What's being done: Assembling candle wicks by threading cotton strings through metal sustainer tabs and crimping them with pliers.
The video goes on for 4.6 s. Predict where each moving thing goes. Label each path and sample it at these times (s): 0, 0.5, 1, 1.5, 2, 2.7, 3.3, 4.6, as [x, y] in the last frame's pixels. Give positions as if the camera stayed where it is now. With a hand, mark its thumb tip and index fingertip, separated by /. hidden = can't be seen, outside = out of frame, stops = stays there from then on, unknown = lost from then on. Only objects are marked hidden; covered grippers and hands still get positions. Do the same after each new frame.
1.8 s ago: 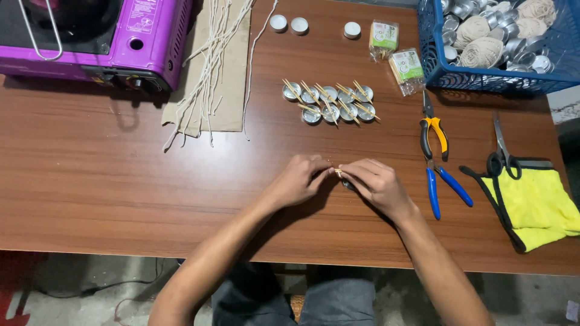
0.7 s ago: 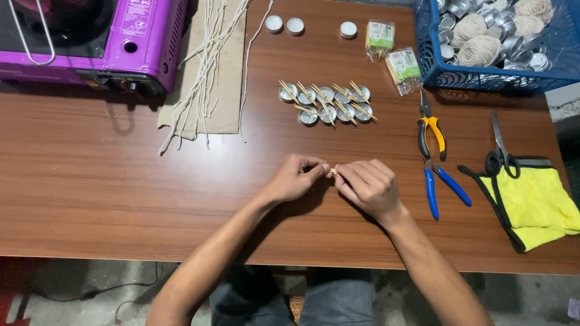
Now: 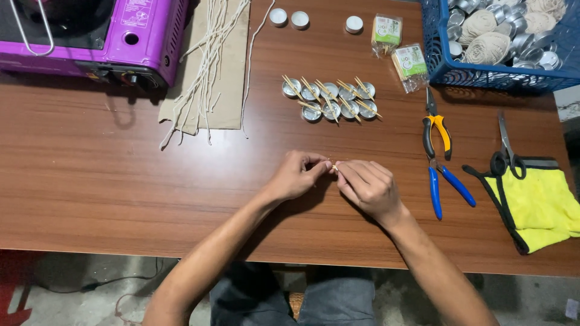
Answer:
left hand: [330, 163]/[336, 167] [329, 163]/[335, 166] [330, 163]/[337, 166] [331, 163]/[337, 164] [328, 161]/[335, 162] [327, 157]/[334, 156] [324, 170]/[330, 177] [324, 160]/[331, 163]
right hand: [336, 175]/[337, 169] [334, 172]/[337, 166] [335, 170]/[337, 167] [332, 170]/[335, 167] [337, 166]/[334, 163] [338, 172]/[340, 152] [336, 176]/[332, 169] [343, 171]/[340, 168]

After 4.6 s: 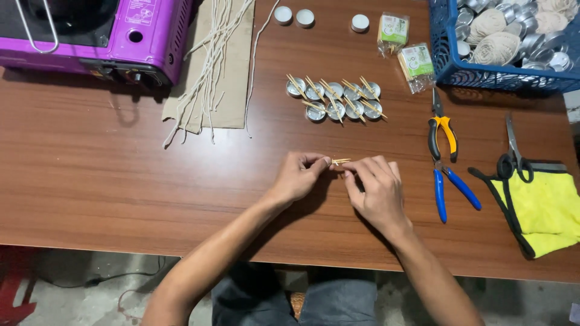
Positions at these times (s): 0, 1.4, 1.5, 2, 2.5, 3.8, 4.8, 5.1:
coil of thin wire: hidden [385, 158] [384, 160] [376, 161] [372, 160] [378, 163] [391, 156] [385, 161]
left hand: [328, 161]/[335, 164] [334, 150]/[342, 154] [332, 150]/[341, 156] [331, 152]/[340, 158] [330, 153]/[336, 162] [336, 153]/[341, 161] [335, 162]/[342, 167] [333, 159]/[339, 166]
right hand: [347, 172]/[344, 169] [352, 165]/[352, 157] [351, 163]/[349, 158] [344, 164]/[340, 163] [339, 172]/[336, 170] [346, 163]/[338, 155] [350, 180]/[346, 175] [345, 180]/[343, 177]

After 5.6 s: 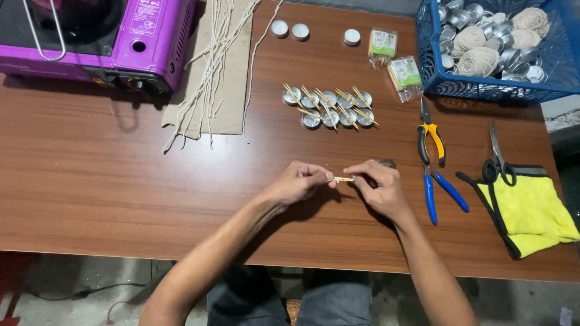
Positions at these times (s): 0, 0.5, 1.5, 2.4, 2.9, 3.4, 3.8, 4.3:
toothpick pair with wick: [339, 179] [335, 173] [336, 162] stops
coil of thin wire: [385, 166] [385, 166] [370, 173] [374, 169] stops
blue-handled cutters: [438, 189] [438, 189] [438, 189] [444, 187] [370, 186] [365, 186] stops
left hand: [334, 176]/[337, 185] [328, 173]/[333, 179] [328, 163]/[334, 169] stops
right hand: [352, 174]/[345, 174] [345, 181]/[343, 180] [380, 170]/[376, 165] [439, 197]/[445, 192] [360, 188]/[374, 189] [356, 184]/[371, 188] [353, 184]/[372, 193] [353, 183]/[372, 196]

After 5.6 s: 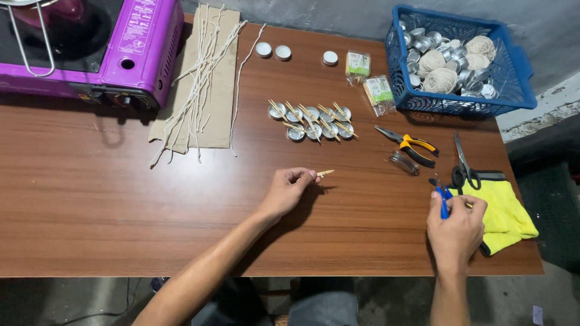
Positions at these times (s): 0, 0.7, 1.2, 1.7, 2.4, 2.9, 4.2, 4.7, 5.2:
toothpick pair with wick: [322, 173] [323, 179] [323, 183] stops
blue-handled cutters: [443, 196] [429, 202] stops
left hand: [315, 172]/[321, 182] [319, 180]/[324, 185] [316, 182]/[321, 185] [318, 183]/[321, 191] [316, 186]/[319, 196] [318, 185]/[321, 196] [316, 187]/[320, 198] [315, 184]/[319, 196] [316, 182]/[319, 193]
right hand: [437, 194]/[444, 209] [403, 192]/[407, 195] [330, 184]/[327, 182] [323, 188]/[327, 187] [329, 183]/[323, 183] [326, 187]/[323, 184] stops

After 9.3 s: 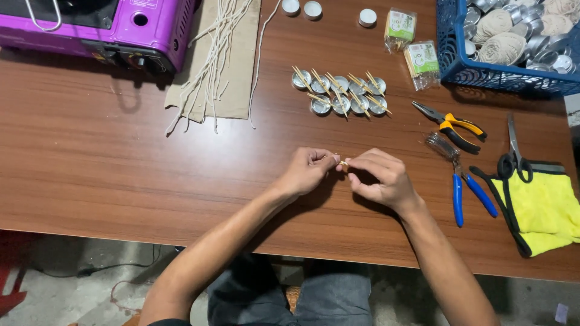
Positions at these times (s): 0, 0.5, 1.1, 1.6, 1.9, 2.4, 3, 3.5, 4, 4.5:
left hand: [338, 159]/[341, 169] [339, 160]/[342, 170] [340, 159]/[343, 170] [341, 164]/[343, 176] [339, 163]/[342, 173] [343, 160]/[349, 167] [341, 164]/[336, 169] [337, 171]/[336, 169] [334, 169]/[336, 162] [333, 167]/[334, 165]
right hand: [344, 174]/[343, 166] [345, 168]/[345, 169] [343, 172]/[346, 168] [347, 169]/[349, 168] [348, 170]/[349, 168] [352, 163]/[347, 160] [354, 164]/[354, 161] [355, 164]/[352, 163] [355, 163]/[354, 164] [358, 161]/[356, 156]

